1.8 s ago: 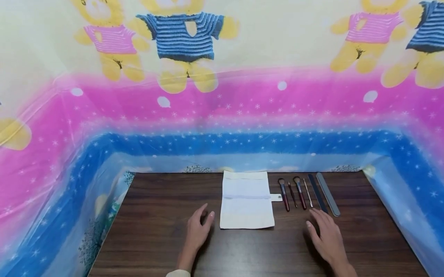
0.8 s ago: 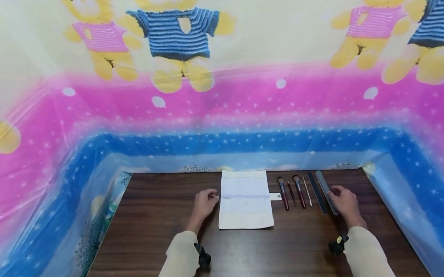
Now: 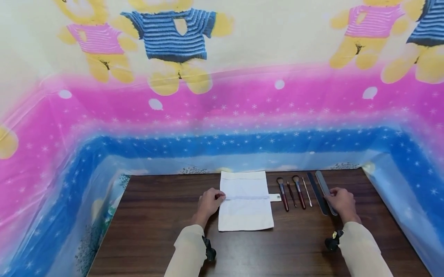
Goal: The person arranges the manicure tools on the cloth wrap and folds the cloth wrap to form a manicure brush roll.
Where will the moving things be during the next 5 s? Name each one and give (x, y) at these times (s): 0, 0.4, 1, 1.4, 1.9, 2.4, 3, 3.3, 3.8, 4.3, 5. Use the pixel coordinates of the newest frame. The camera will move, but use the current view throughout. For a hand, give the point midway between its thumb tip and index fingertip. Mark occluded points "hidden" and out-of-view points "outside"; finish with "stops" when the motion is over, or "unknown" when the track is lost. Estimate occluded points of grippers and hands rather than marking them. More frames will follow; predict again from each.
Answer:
grey nail file: (326, 192) (328, 191) (295, 178) (261, 173) (248, 170) (237, 172) (233, 177) (232, 183) (230, 187) (231, 188) (228, 197)
right hand: (320, 192) (321, 189) (286, 175) (256, 171) (242, 170) (232, 173) (228, 179) (226, 185) (226, 176) (229, 175) (226, 179)

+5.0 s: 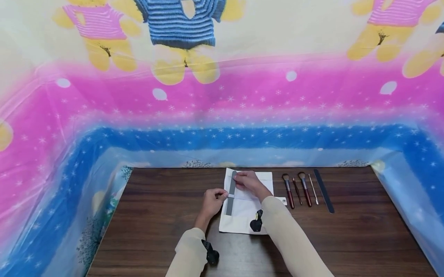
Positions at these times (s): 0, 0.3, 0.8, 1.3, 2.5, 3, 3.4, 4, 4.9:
black nail file: (324, 191) (324, 191) (324, 191) (325, 191) (324, 191) (323, 188) (308, 178) (262, 170) (242, 185)
left hand: (224, 191) (224, 191) (222, 191) (232, 193) stops
right hand: (230, 174) (229, 179) (274, 173) (314, 181) (315, 189) (314, 184) (299, 174) (256, 168) (237, 181)

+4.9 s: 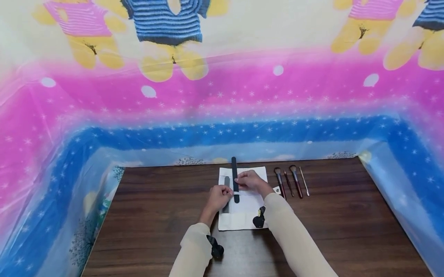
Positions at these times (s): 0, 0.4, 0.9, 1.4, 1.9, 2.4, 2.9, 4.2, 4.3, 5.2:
black nail file: (235, 180) (237, 186) (236, 186) (236, 192) (236, 192) (236, 187) stops
metal cuticle pusher: (304, 181) (304, 181) (304, 181) (304, 181) (304, 181) (304, 181) (304, 181) (307, 181) (308, 181) (287, 169)
left hand: (227, 190) (229, 190) (229, 191) (228, 188) (228, 188) (228, 185) (228, 183) (238, 186) stops
right hand: (231, 177) (232, 177) (231, 168) (233, 180) (233, 180) (250, 173) (292, 170) (297, 179) (297, 179) (280, 164)

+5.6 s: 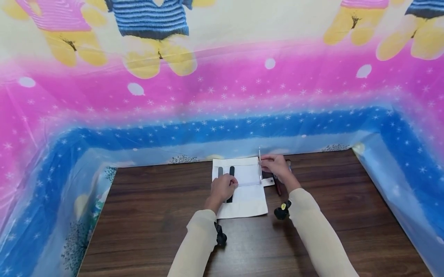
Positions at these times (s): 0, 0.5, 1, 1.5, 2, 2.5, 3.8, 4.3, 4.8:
metal cuticle pusher: (260, 163) (243, 167) (239, 167) (237, 177) (238, 177) (238, 185) (240, 189) stops
right hand: (254, 159) (238, 161) (235, 164) (231, 169) (231, 162) (233, 169) (245, 170) (285, 165) (283, 172)

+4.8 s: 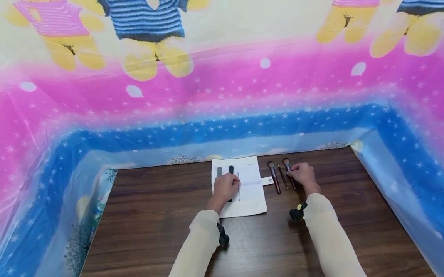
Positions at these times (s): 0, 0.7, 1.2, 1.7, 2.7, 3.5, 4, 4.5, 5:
large red-handled brush: (289, 174) (275, 158) (249, 163) (244, 166) (245, 170) (246, 181) stops
right hand: (282, 171) (268, 156) (244, 160) (239, 164) (238, 162) (239, 174) (240, 175) (256, 165) (276, 169)

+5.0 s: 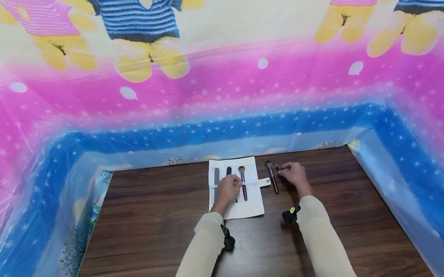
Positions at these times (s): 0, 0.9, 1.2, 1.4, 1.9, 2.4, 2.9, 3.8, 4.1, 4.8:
thin red-handled brush: (281, 177) (286, 175) (284, 171) (273, 166) (251, 168) (246, 170) (248, 171) (248, 173) stops
right hand: (274, 168) (279, 173) (276, 168) (266, 163) (245, 163) (241, 166) (243, 168) (242, 168) stops

